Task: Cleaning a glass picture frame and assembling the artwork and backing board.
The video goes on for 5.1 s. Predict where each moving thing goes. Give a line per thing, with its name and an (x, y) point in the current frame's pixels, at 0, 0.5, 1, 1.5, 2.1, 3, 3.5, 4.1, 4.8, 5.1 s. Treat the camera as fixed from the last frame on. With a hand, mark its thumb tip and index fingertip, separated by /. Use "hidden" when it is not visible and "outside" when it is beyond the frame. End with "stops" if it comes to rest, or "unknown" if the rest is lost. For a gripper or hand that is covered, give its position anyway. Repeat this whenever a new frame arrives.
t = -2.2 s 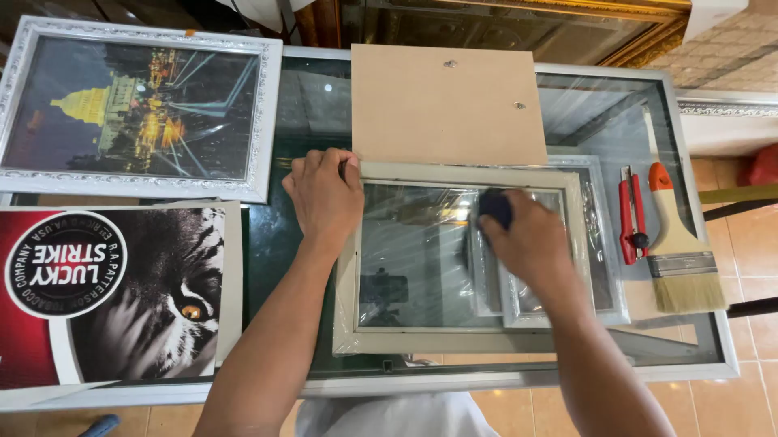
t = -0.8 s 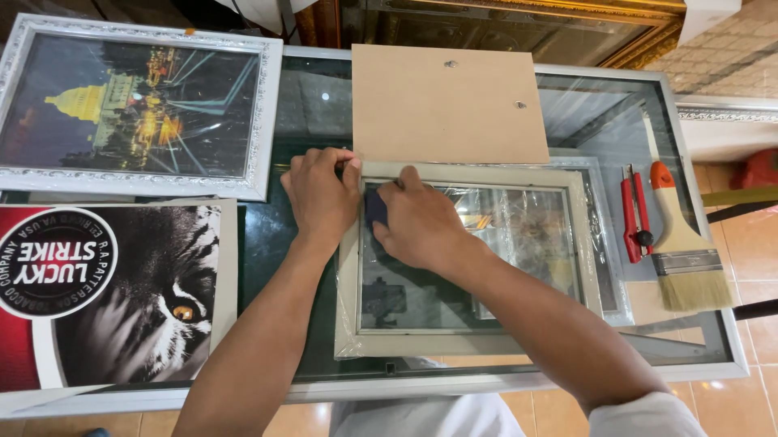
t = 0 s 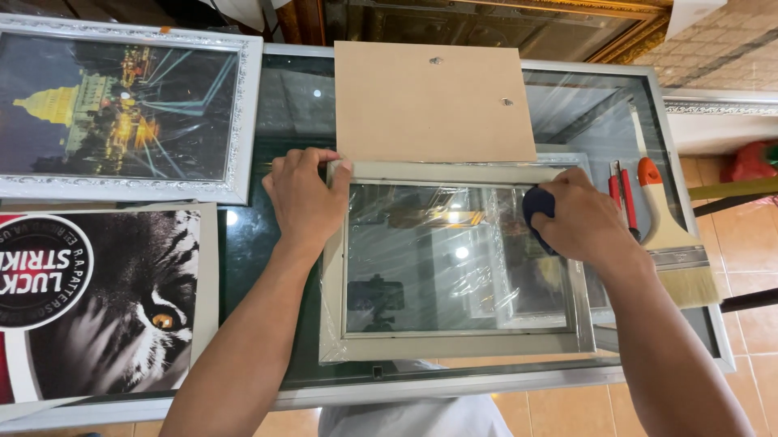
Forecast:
dark navy cleaning cloth: (539, 210) (542, 311) (394, 286) (535, 266) (476, 229) (533, 204) (531, 300) (376, 283) (355, 252) (520, 233)
right hand: (537, 219)/(539, 195) (541, 337)/(535, 283) (403, 319)/(391, 265) (528, 281)/(549, 243) (467, 247)/(482, 216) (526, 217)/(541, 190) (534, 327)/(535, 283) (391, 320)/(379, 275) (367, 283)/(364, 241) (513, 251)/(530, 218)

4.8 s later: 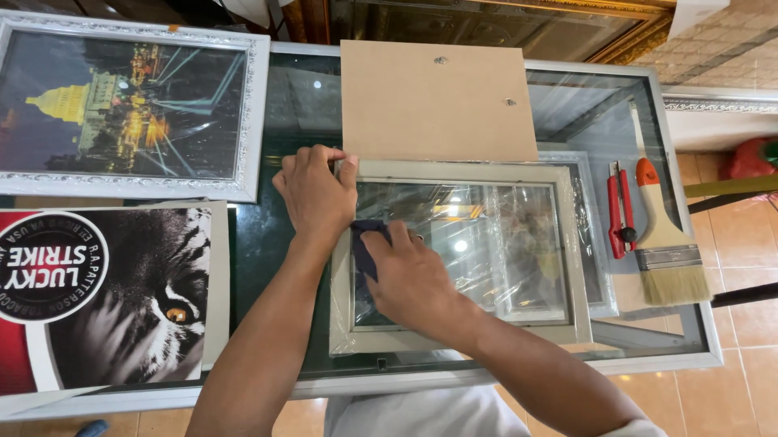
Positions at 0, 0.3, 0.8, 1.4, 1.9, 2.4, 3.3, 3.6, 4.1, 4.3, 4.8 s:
dark navy cleaning cloth: (366, 246) (526, 228) (360, 224) (473, 193) (363, 221) (370, 235) (539, 207) (524, 250) (523, 277) (393, 271) (527, 218)
right hand: (377, 277)/(375, 235) (519, 245)/(536, 214) (362, 253)/(366, 218) (466, 208)/(485, 179) (373, 245)/(355, 200) (383, 258)/(363, 214) (539, 207)/(537, 190) (522, 257)/(521, 230) (518, 288)/(535, 256) (392, 303)/(399, 267) (525, 220)/(546, 197)

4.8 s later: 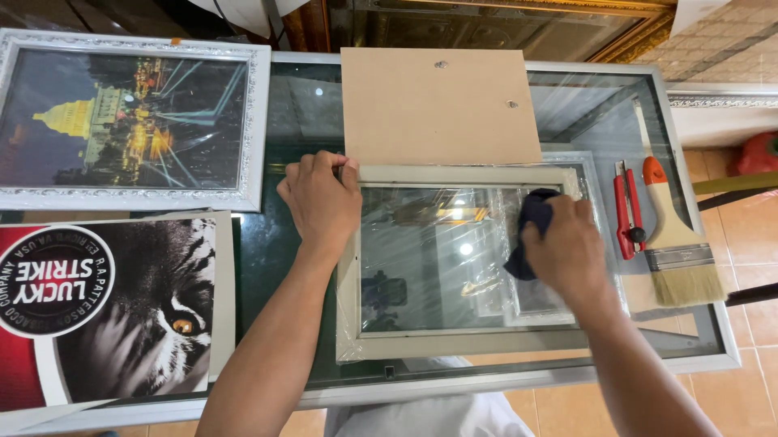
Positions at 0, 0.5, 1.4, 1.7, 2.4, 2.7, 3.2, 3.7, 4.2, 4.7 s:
dark navy cleaning cloth: (532, 225) (373, 223) (418, 245) (415, 227) (373, 199) (542, 205) (377, 210) (481, 205) (370, 252) (371, 217)
right hand: (530, 226)/(550, 203) (384, 247)/(371, 215) (405, 270)/(410, 239) (406, 243)/(417, 222) (372, 227)/(373, 200) (535, 217)/(552, 203) (380, 231)/(391, 205) (480, 213)/(494, 191) (379, 272)/(365, 247) (370, 232)/(368, 206)

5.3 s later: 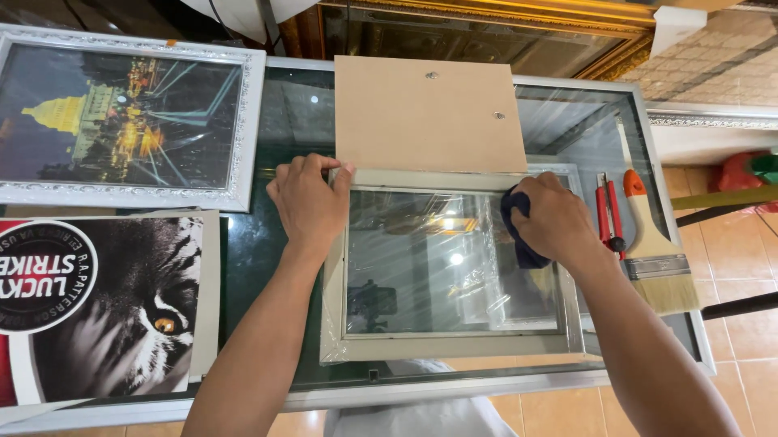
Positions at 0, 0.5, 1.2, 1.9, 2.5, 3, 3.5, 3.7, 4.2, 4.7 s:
dark navy cleaning cloth: (519, 222) (487, 255) (368, 220) (539, 314) (356, 304) (489, 235) (514, 289) (508, 265) (498, 229) (374, 218)
right hand: (516, 213)/(518, 197) (482, 246)/(486, 224) (371, 231)/(376, 214) (539, 311)/(535, 289) (359, 323)/(353, 304) (472, 255)/(491, 233) (495, 275)/(491, 264) (494, 253)/(515, 233) (484, 245)/(504, 209) (376, 229)/(384, 194)

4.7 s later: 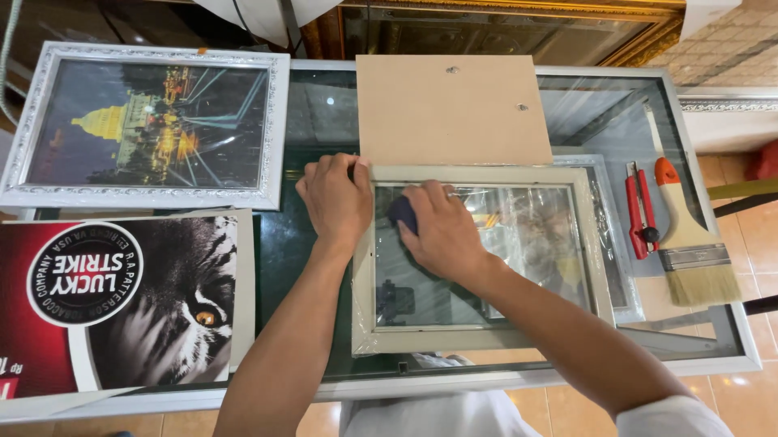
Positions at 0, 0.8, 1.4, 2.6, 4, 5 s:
dark navy cleaning cloth: (402, 214) (400, 225) (544, 201) (411, 289) (456, 263) (456, 246)
left hand: (365, 162)/(358, 164) (367, 166)/(358, 165) (372, 168)/(362, 169) (371, 168)/(357, 167) (452, 281)/(446, 238) (466, 275)/(446, 229)
right hand: (405, 224)/(412, 189) (400, 239)/(398, 205) (540, 211)/(552, 185) (411, 305)/(405, 273) (483, 261)/(494, 246) (475, 263)/(474, 219)

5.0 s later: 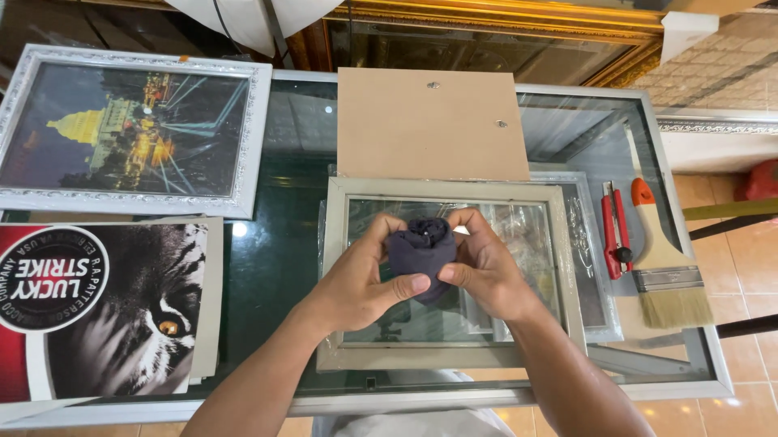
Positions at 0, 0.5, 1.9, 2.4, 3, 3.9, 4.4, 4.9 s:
dark navy cleaning cloth: (422, 255) (366, 223) (431, 207) (480, 205) (526, 201) (544, 334) (486, 319) (396, 325)
cream picture frame with glass: (451, 272) (451, 272) (451, 272) (451, 272) (451, 272) (451, 272) (434, 255) (441, 275)
left hand: (427, 284)/(413, 238) (376, 219)/(357, 194) (449, 204)/(414, 193) (487, 222)/(463, 206) (528, 218)/(525, 178) (526, 357)/(567, 321) (473, 345)/(495, 296) (384, 353)/(391, 302)
right hand: (440, 272)/(443, 228) (516, 226)/(513, 183) (544, 204)/(548, 182) (542, 203)/(545, 182) (543, 212)/(546, 189) (538, 205)/(542, 187) stops

